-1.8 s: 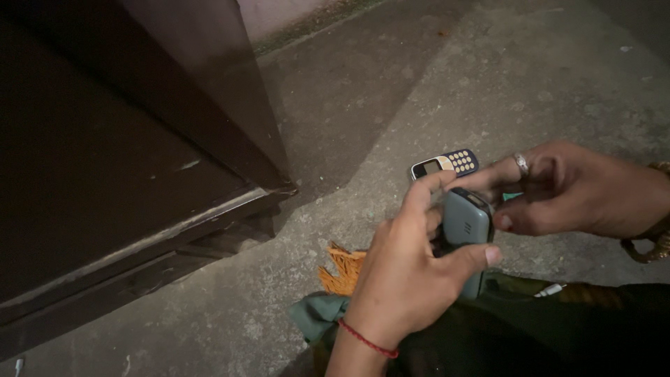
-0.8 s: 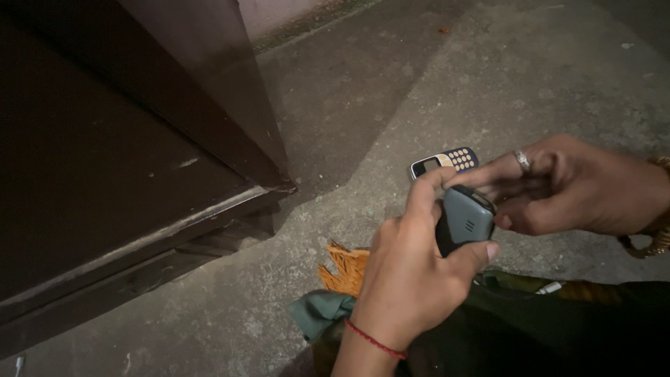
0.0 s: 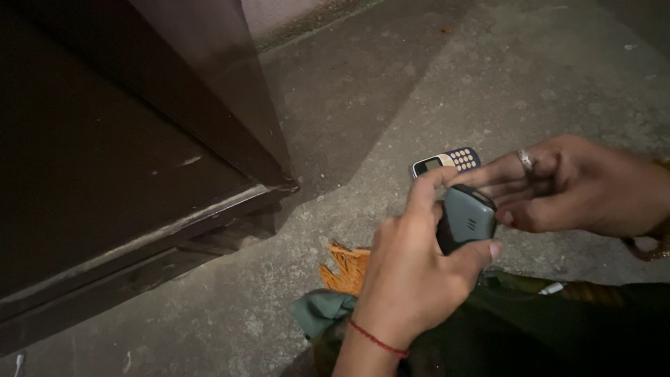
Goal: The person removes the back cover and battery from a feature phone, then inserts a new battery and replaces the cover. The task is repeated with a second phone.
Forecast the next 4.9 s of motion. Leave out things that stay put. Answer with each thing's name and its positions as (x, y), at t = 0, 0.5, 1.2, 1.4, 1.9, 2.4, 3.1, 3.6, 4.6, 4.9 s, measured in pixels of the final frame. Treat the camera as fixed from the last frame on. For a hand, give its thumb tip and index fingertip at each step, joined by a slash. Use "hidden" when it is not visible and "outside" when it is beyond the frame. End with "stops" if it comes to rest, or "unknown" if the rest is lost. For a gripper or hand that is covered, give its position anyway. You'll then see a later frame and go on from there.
grey feature phone body: (469, 230) (465, 235) (477, 235) (480, 238) (482, 228) (479, 214) (480, 208) (491, 226) (482, 211) (471, 214)
grey-blue phone back cover: (465, 232) (461, 236) (468, 240) (472, 241) (474, 230) (468, 214) (463, 206) (452, 201) (448, 211) (444, 212)
left hand: (494, 249)/(453, 176) (490, 250)/(449, 177) (495, 245)/(437, 176) (505, 245)/(441, 177) (510, 238)/(424, 168) (510, 262)/(471, 174) (504, 246)/(460, 188) (479, 231)/(466, 197) (475, 242)/(440, 203) (470, 232)/(451, 217)
right hand: (512, 216)/(475, 190) (502, 217)/(466, 194) (495, 209)/(463, 194) (499, 200)/(462, 188) (495, 189)/(457, 170) (493, 183)/(461, 156) (487, 201)/(450, 151) (480, 181)/(463, 166) (499, 155)/(470, 164) (474, 189)/(462, 192)

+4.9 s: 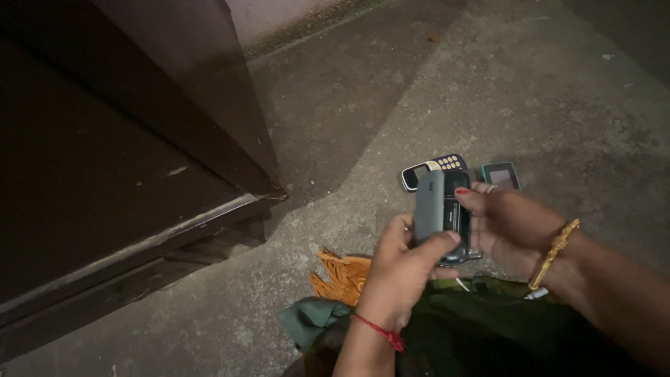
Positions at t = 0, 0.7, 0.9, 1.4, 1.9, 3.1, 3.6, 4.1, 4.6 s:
grey feature phone body: (454, 217) (467, 213) (460, 215) (453, 209) (445, 201) (446, 202) (452, 214) (444, 209) (448, 217)
grey-blue phone back cover: (428, 215) (397, 230) (383, 220) (377, 217) stops
left hand: (453, 234)/(436, 219) (388, 233)/(392, 236) (396, 233)/(375, 225) (462, 247)/(443, 218) (452, 240)/(440, 203) (456, 243)/(438, 203) (445, 253)/(444, 207) (433, 249)/(439, 220) (447, 253)/(446, 207)
right hand: (456, 192)/(446, 195) (473, 184)/(463, 189) (471, 189)/(461, 190) (464, 185)/(455, 184) (448, 227)/(452, 158) (455, 240)/(441, 170) (451, 249)/(438, 155) (460, 254)/(437, 185) (464, 233)/(434, 180)

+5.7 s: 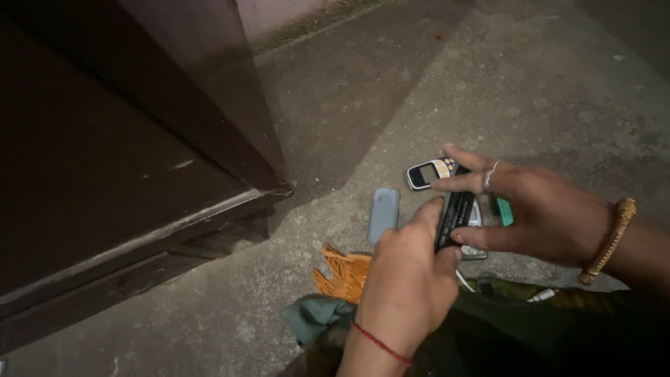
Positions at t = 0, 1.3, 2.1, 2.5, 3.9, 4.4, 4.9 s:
grey feature phone body: (455, 212) (454, 187) (454, 191) stops
left hand: (454, 254)/(450, 214) (452, 240)/(442, 195) (455, 237)/(448, 186) (452, 238)/(444, 195) (456, 241)/(441, 194) (457, 250)/(441, 207) (451, 247)/(441, 199)
right hand: (462, 246)/(440, 189) (464, 224)/(466, 136) (465, 221)/(467, 143) (465, 222)/(467, 143) (473, 218)/(474, 143) (467, 232)/(472, 153) (467, 229)/(477, 145)

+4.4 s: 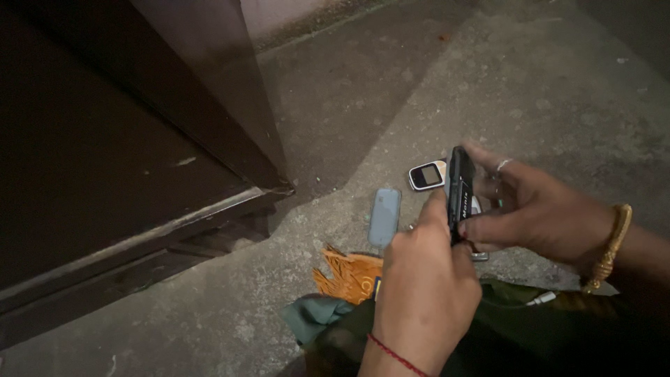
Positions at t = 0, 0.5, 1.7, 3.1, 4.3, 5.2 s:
right hand: (470, 234)/(476, 154) (470, 231)/(481, 146) (466, 237)/(463, 149) (474, 238)/(449, 145) (460, 228)/(444, 151) (474, 232)/(449, 152)

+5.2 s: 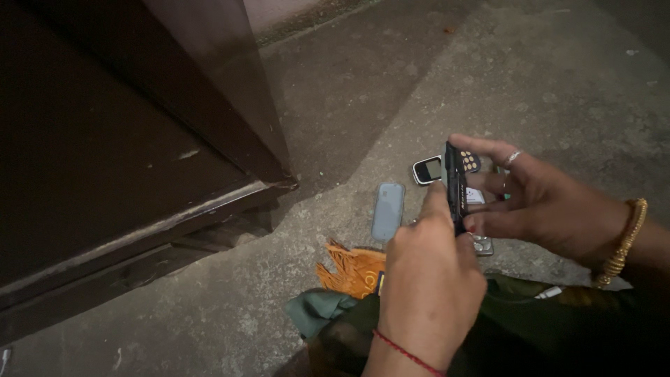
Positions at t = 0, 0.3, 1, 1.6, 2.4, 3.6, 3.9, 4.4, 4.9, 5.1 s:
left hand: (465, 240)/(442, 197) (461, 240)/(439, 193) (462, 240)/(439, 192) (459, 244)/(433, 189) (464, 236)/(437, 181) (458, 243)/(431, 180) (459, 235)/(429, 178) (456, 239)/(431, 178) (457, 248)/(432, 183) (463, 252)/(435, 182)
right hand: (478, 229)/(453, 148) (478, 224)/(453, 148) (478, 222)/(455, 149) (476, 227)/(455, 148) (481, 214)/(460, 143) (474, 220)/(457, 138) (483, 206)/(464, 137) (474, 211)/(459, 144) (477, 218)/(464, 145) (477, 221)/(464, 144)

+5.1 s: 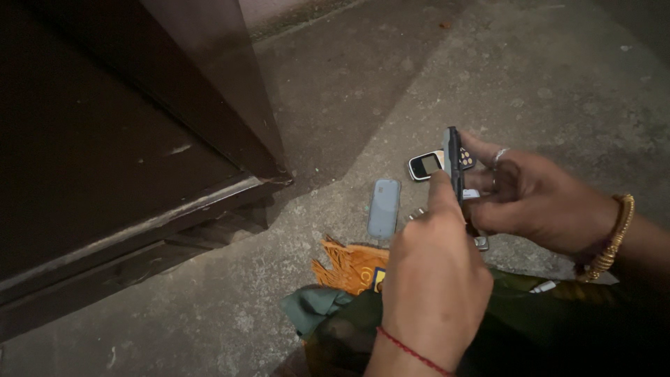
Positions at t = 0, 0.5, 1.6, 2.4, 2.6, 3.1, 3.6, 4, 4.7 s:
grey feature phone body: (454, 178) (455, 177) (452, 177) (449, 179) (448, 183) (450, 186) (448, 183) (455, 189) (449, 193)
left hand: (460, 245)/(433, 176) (459, 234)/(433, 176) (453, 242)/(425, 173) (457, 226)/(433, 172) (458, 226)/(446, 180) (457, 233)/(443, 192) (454, 238)/(439, 185) (462, 232)/(454, 200) (455, 235)/(447, 196)
right hand: (475, 215)/(463, 138) (475, 207)/(463, 144) (470, 220)/(461, 143) (473, 201)/(459, 149) (466, 215)/(453, 150) (461, 226)/(457, 170) (468, 230)/(460, 171) (470, 215)/(462, 155) (461, 227)/(450, 159)

